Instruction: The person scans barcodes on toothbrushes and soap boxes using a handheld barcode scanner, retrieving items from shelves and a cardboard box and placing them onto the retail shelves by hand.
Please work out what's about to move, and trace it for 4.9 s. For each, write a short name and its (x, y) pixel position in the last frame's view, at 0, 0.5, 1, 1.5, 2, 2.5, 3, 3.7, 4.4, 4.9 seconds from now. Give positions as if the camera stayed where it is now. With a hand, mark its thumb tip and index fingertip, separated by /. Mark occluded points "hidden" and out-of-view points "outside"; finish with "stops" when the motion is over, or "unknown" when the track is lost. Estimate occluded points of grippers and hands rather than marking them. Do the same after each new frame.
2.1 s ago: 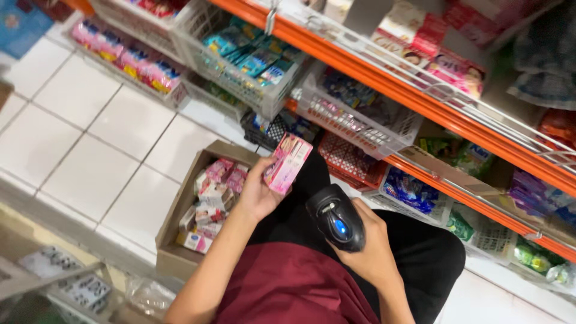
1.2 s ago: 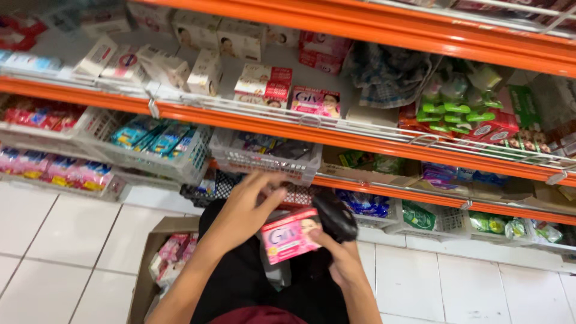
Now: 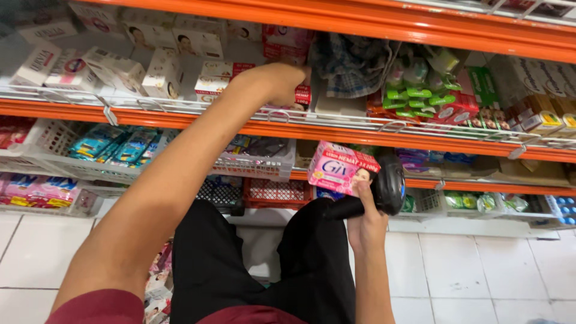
black handheld barcode scanner: (387, 183) (381, 182) (358, 188) (313, 189) (140, 204) (115, 218) (110, 216) (203, 249) (284, 201) (311, 195)
pink Giv soap box: (342, 168) (325, 115) (279, 94) (262, 100) hidden hidden hidden (268, 84) stops
pink Giv soap box: (146, 253) (146, 253) (146, 253) (146, 253) (146, 253) (129, 254) (107, 277) (140, 257) (223, 222) (226, 73)
left hand: (289, 103)/(306, 78) (320, 139)/(325, 111) (271, 88)/(280, 79) (290, 110)/(288, 62) (129, 252)/(129, 249) (149, 244)/(140, 242) (129, 288)/(98, 287) (151, 265)/(131, 265) (214, 235)/(201, 200) (208, 59)/(215, 48)
right hand: (361, 185)/(369, 174) (352, 182)/(367, 162) (327, 190)/(334, 174) (286, 200)/(291, 187) (129, 226)/(129, 218) (104, 241)/(109, 235) (101, 237)/(105, 234) (202, 275)/(204, 262) (256, 229)/(262, 202) (284, 213)/(293, 194)

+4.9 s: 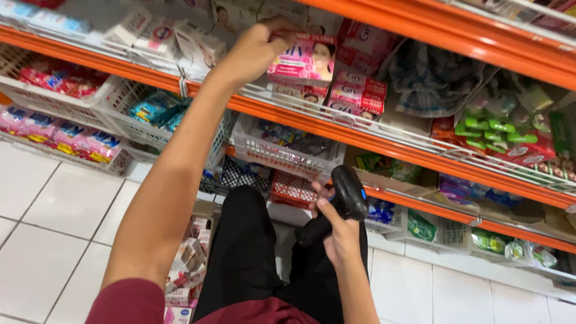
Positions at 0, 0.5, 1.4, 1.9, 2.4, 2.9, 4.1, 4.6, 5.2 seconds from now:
black handheld barcode scanner: (349, 193) (339, 192) (313, 188) (186, 164) (178, 170) (181, 174) (352, 316) (344, 315) (355, 309)
pink Giv soap box: (303, 59) (352, 60) (412, 146) stops
pink Giv soap box: (149, 200) (149, 200) (149, 200) (149, 200) (164, 198) (170, 226) (291, 277) (297, 270) (313, 265)
left hand: (290, 41)/(298, 33) (343, 35)/(345, 33) (347, 96)/(351, 46) (158, 209)/(148, 208) (165, 203)/(151, 200) (165, 236)/(171, 227) (272, 271)/(288, 259) (282, 264)/(297, 255) (303, 267)/(313, 249)
right hand: (321, 203)/(331, 188) (312, 202)/(318, 194) (293, 198)/(298, 191) (175, 181)/(176, 179) (167, 185)/(169, 182) (169, 189)/(171, 185) outside/(351, 305) outside/(344, 301) outside/(356, 302)

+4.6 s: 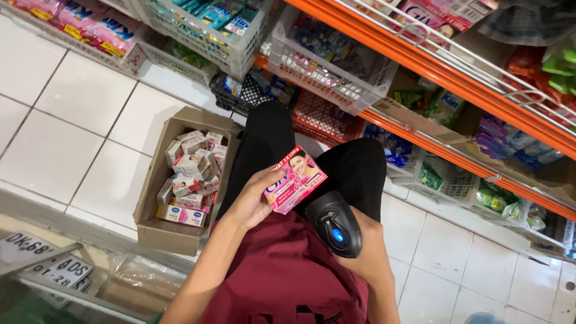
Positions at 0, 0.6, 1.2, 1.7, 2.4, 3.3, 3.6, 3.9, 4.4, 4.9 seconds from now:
black handheld barcode scanner: (335, 224) (346, 221) (379, 183) (458, 171) (398, 150) (271, 150) (251, 150) (250, 145) (250, 146) (277, 162)
pink Giv soap box: (294, 180) (311, 177) (331, 189) (381, 110) (432, 42) (471, 22) stops
white Giv soap box: hidden hidden hidden hidden hidden (200, 168) (200, 168) (200, 168) (194, 165) (239, 142)
left hand: (279, 172)/(296, 167) (301, 177)/(312, 163) (327, 201)/(329, 159) (363, 134)/(381, 77) (415, 62)/(427, 9) (213, 172)/(208, 169) (189, 178)/(171, 184) (196, 169)/(164, 169) (191, 160)/(167, 169) (208, 151)/(228, 136)
right hand: (333, 241)/(337, 213) (342, 234)/(348, 216) (353, 194)/(360, 181) (426, 169)/(436, 150) (375, 154)/(378, 148) (264, 165)/(264, 165) (246, 163)/(245, 163) (244, 157)/(242, 159) (244, 159)/(242, 161) (273, 179)/(271, 175)

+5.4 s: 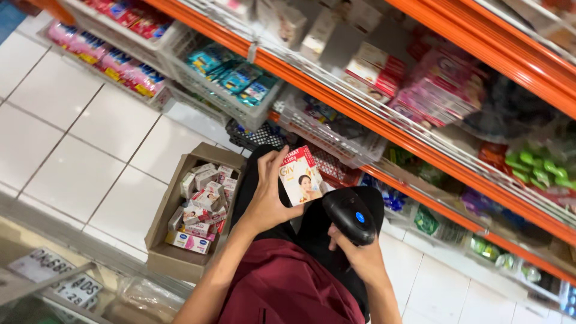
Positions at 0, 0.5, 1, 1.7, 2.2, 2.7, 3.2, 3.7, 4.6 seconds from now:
black handheld barcode scanner: (350, 217) (355, 213) (360, 223) (361, 234) (347, 203) (367, 192) (380, 187) (373, 191) (229, 130)
white Giv soap box: (301, 176) (315, 200) (313, 206) (315, 210) (320, 206) (319, 187) (332, 174) (373, 60) (394, 63)
left hand: (302, 205)/(284, 147) (320, 228)/(327, 171) (319, 232)/(329, 177) (313, 234)/(329, 182) (320, 235)/(329, 173) (309, 206)/(321, 162) (317, 185)/(338, 149) (356, 73)/(345, 57) (171, 162)/(168, 159)
right hand: (333, 231)/(334, 226) (332, 225)/(337, 210) (345, 235)/(356, 222) (368, 254)/(370, 231) (333, 218)/(335, 203) (345, 208)/(344, 187) (351, 193)/(361, 181) (348, 197)/(355, 192) (219, 146)/(218, 146)

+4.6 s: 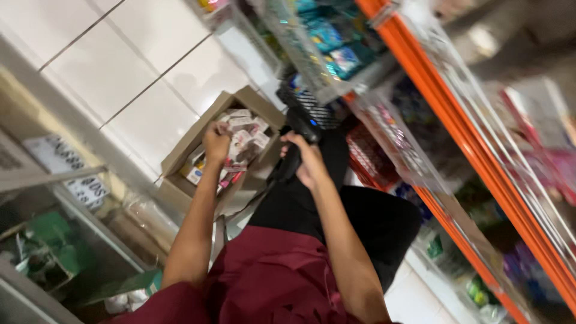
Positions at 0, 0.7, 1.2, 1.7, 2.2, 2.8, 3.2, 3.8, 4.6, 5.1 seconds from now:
black handheld barcode scanner: (304, 125) (272, 117) (277, 124) (359, 214) (409, 270) (454, 258) (472, 263) (473, 265) (375, 199) (270, 129)
white Giv soap box: (240, 144) (219, 143) (228, 147) (315, 158) (390, 194) (412, 234) (441, 238) (541, 122) outside outside
left hand: (227, 132)/(226, 128) (222, 145)/(208, 153) (231, 158)/(218, 155) (304, 181)/(305, 160) (365, 209)/(379, 194) (381, 242)/(402, 236) (421, 265)/(462, 226) (498, 135)/(497, 99) (377, 118)/(391, 84) (221, 162)/(204, 155)
right hand: (290, 138)/(287, 136) (266, 126)/(261, 129) (270, 134)/(267, 134) (348, 232)/(354, 220) (391, 280)/(404, 275) (435, 260)/(432, 250) (429, 253)/(445, 239) (440, 251)/(457, 242) (357, 204)/(355, 197) (259, 140)/(256, 140)

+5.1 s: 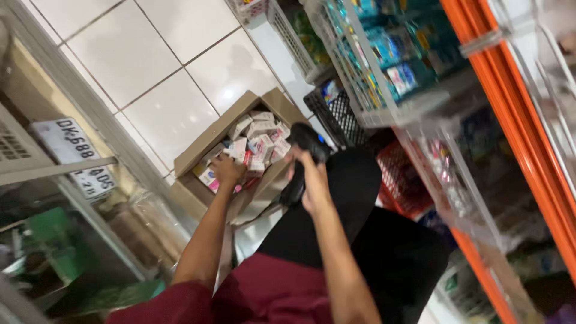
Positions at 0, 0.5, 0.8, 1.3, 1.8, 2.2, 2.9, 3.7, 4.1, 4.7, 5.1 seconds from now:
black handheld barcode scanner: (311, 143) (297, 144) (302, 151) (397, 288) outside outside outside outside outside outside outside
white Giv soap box: (243, 163) (243, 160) (252, 170) (355, 202) (463, 296) (450, 308) (446, 314) outside outside outside outside
left hand: (245, 163)/(229, 153) (251, 165)/(225, 154) (246, 170)/(245, 167) (329, 199)/(357, 189) outside/(475, 255) outside/(479, 283) (447, 281)/(464, 314) outside outside outside outside
right hand: (297, 154)/(292, 152) (284, 153)/(283, 155) (287, 165)/(288, 161) (376, 299)/(386, 284) outside outside outside outside outside outside outside

